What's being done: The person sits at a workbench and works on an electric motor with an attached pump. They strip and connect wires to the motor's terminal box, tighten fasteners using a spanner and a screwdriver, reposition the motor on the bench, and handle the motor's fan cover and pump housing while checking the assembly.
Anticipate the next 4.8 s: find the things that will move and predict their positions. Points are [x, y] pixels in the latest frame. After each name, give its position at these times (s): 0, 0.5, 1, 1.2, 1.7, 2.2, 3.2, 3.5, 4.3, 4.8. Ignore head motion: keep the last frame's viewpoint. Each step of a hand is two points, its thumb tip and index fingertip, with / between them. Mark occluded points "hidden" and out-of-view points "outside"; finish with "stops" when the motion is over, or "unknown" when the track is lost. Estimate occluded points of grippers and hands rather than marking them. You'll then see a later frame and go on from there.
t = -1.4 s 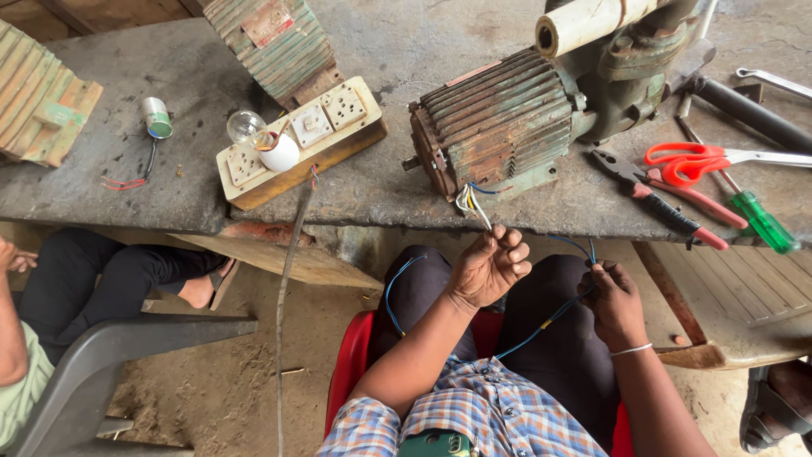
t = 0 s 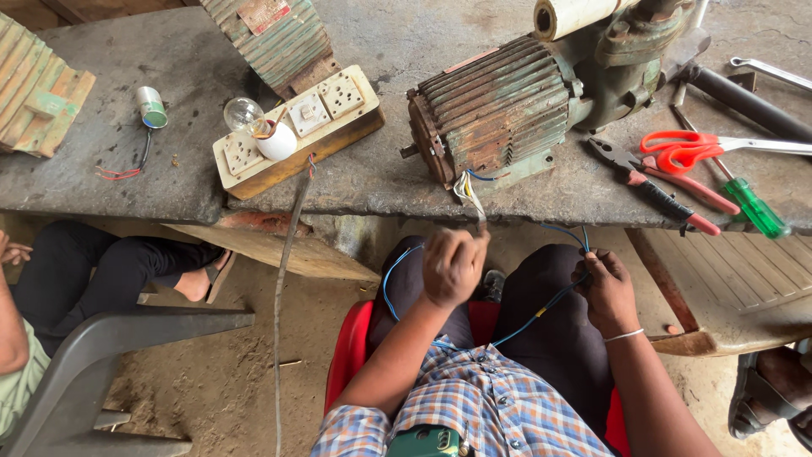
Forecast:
left hand: [484, 237]/[473, 247] [483, 231]/[495, 230] [476, 228]/[468, 239] [466, 229]/[463, 242] [471, 252]/[469, 251] [480, 239]/[485, 243] [471, 234]/[481, 242] [489, 227]/[477, 238] [470, 234]/[483, 236] [470, 238]/[462, 247]
right hand: [591, 253]/[585, 255] [591, 255]/[586, 256] [589, 257]/[583, 259] [589, 258]/[583, 260] [587, 260]/[582, 261] [588, 262]/[581, 263] [590, 260]/[584, 262] [594, 257]/[588, 256] [583, 259]/[577, 260] [573, 261]/[566, 262]

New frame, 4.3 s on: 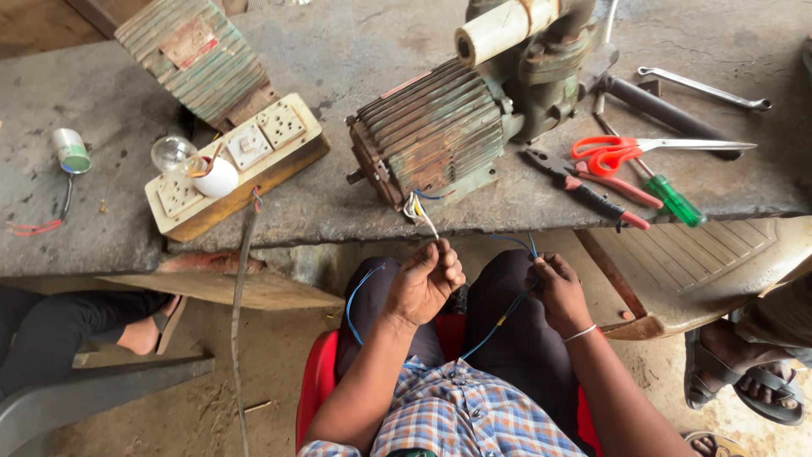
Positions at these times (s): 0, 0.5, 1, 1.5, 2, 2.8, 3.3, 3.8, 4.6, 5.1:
green ribbed electric motor with pump: [469, 117] [469, 117] [469, 117] [469, 117] [469, 117] [469, 117] [469, 117] [487, 111] [476, 138] [469, 144]
blue wire with yellow tape: [501, 321] [496, 322] [493, 321] [497, 321] [503, 313] [492, 353] [465, 341] stops
orange-handled scissors: [637, 147] [637, 147] [637, 147] [637, 147] [637, 147] [637, 147] [647, 144] [689, 135] stops
red and black pliers: [587, 187] [587, 187] [587, 187] [587, 187] [587, 187] [587, 187] [579, 162] [639, 159] stops
green-handled screwdriver: [660, 188] [660, 188] [660, 188] [660, 188] [660, 188] [660, 188] [670, 190] [704, 155] stops
white and yellow motor lead wires: [420, 213] [418, 216] [403, 217] stops
left hand: [429, 249]/[442, 249] [430, 252]/[423, 262] [432, 262]/[427, 270] [394, 308]/[388, 289] [409, 315]/[407, 302] [433, 342]/[436, 336] [392, 91]/[386, 72] [448, 95]/[427, 82] [419, 90]/[407, 83] [391, 90]/[386, 84]
right hand: [539, 259]/[533, 261] [530, 262]/[524, 264] [525, 262]/[521, 264] [552, 274]/[545, 262] [595, 262]/[599, 256] [562, 306]/[562, 303] [578, 175]/[587, 154] [656, 0]/[602, 6] [590, 58]/[566, 45] [705, 158]/[614, 114]

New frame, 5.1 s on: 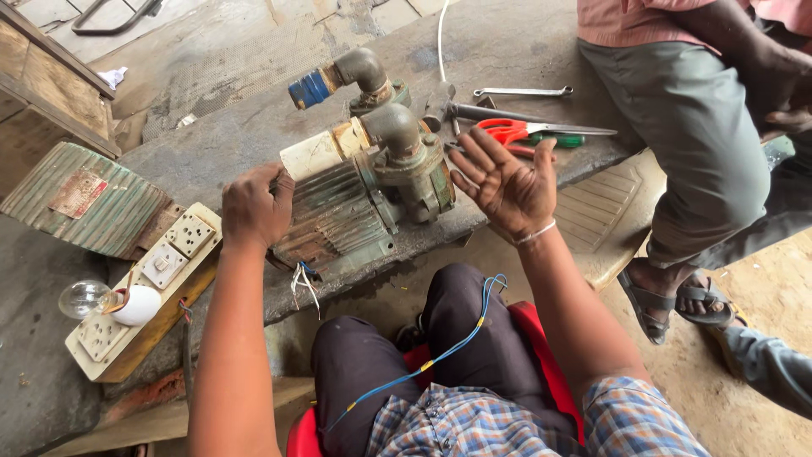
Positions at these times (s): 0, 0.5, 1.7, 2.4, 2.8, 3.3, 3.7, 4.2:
silver ring spanner: [523, 91] [523, 91] [548, 74] [439, 260] [433, 259] stops
left hand: [288, 171]/[283, 168] [300, 173]/[297, 171] [301, 181]/[300, 177] [309, 169]/[305, 168] [311, 169]/[306, 168] [312, 167]/[307, 166] stops
right hand: [555, 139]/[475, 131] [489, 232]/[500, 196] [562, 90]/[573, 90] [459, 296]/[453, 256] [452, 293]/[445, 253] [450, 293]/[445, 254] [447, 282]/[441, 253] [445, 288]/[443, 249]

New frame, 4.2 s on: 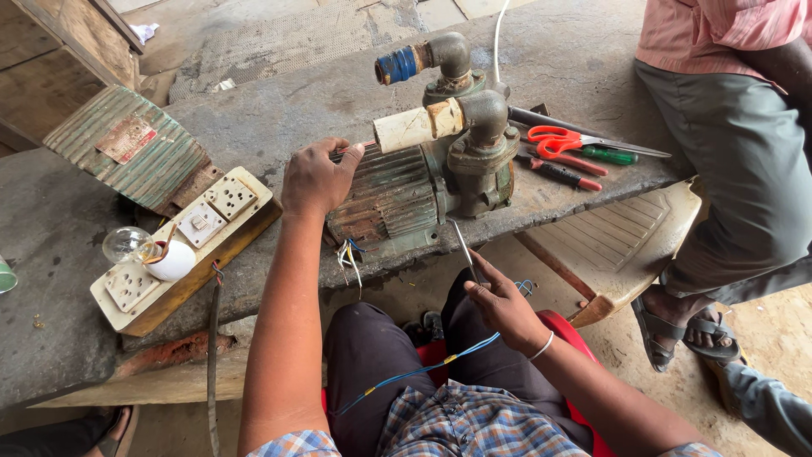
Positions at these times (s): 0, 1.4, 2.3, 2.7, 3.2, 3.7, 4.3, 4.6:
green ribbed electric motor with pump: [416, 175] [413, 178] [417, 176] [419, 176] [422, 176] [420, 173] [415, 153] [428, 155]
silver ring spanner: [467, 256] [462, 225] [464, 218] [466, 221] [517, 228] [582, 64] outside [471, 110]
left hand: [359, 146]/[344, 144] [356, 148]/[342, 147] [360, 144]/[345, 144] [360, 147]/[347, 148] [368, 139]/[355, 147] [382, 131]/[379, 139] [299, 127]/[316, 134] [320, 50]/[352, 54]
right hand: [466, 287]/[466, 249] [468, 261]/[471, 226] [474, 263]/[475, 224] [472, 262]/[473, 227] [533, 268]/[528, 244] [561, 103]/[568, 86] [465, 39]/[468, 14] [484, 159]/[492, 126]

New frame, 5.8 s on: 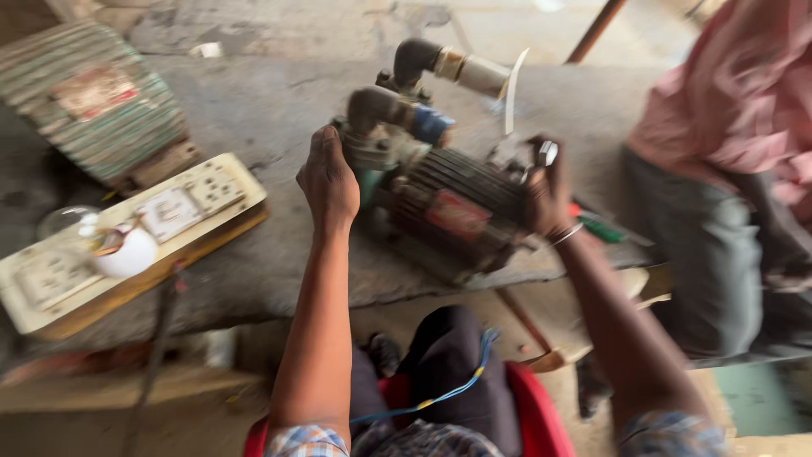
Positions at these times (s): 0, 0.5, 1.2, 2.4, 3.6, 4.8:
green ribbed electric motor with pump: [431, 190] [424, 182] [435, 208] [435, 208] [435, 208] [425, 209]
silver ring spanner: [546, 165] [454, 190] [485, 269] [357, 264] [362, 260] [375, 253]
left hand: [331, 122]/[325, 104] [341, 81]/[371, 116] [414, 311]/[409, 285] [368, 254]/[374, 266] [367, 287]/[354, 282] [387, 272]/[369, 276]
right hand: [532, 175]/[538, 137] [459, 199]/[477, 173] [475, 281]/[475, 268] [450, 318]/[447, 298] [442, 332]/[446, 306] [419, 184]/[445, 152]

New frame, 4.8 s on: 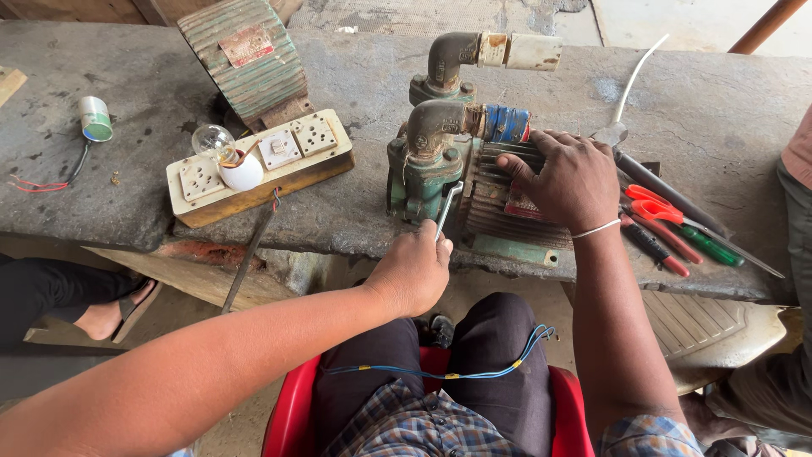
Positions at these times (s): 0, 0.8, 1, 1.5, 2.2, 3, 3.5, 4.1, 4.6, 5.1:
green ribbed electric motor with pump: [492, 182] [495, 180] [500, 178] [497, 179] [497, 179] [497, 179] [506, 182] [487, 161] stops
silver ring spanner: [441, 222] [453, 212] [461, 211] [455, 225] [477, 326] [619, 286] [590, 104] [554, 136] [586, 292] [509, 298]
left hand: [448, 242]/[432, 244] [462, 224]/[447, 224] [468, 227]/[465, 231] [462, 242]/[469, 244] [464, 347]/[473, 355] [316, 205]/[390, 150] [447, 95]/[459, 89] [447, 20]/[453, 48] [434, 20]/[441, 43] [442, 18]/[452, 40]
right hand: [497, 161]/[535, 135] [512, 158]/[540, 129] [524, 174]/[558, 127] [495, 260]/[536, 198] [480, 338]/[453, 325] [606, 294]/[597, 287] [564, 118]/[565, 114] [544, 138]/[546, 141] [586, 282]/[567, 285] [521, 292]/[502, 297]

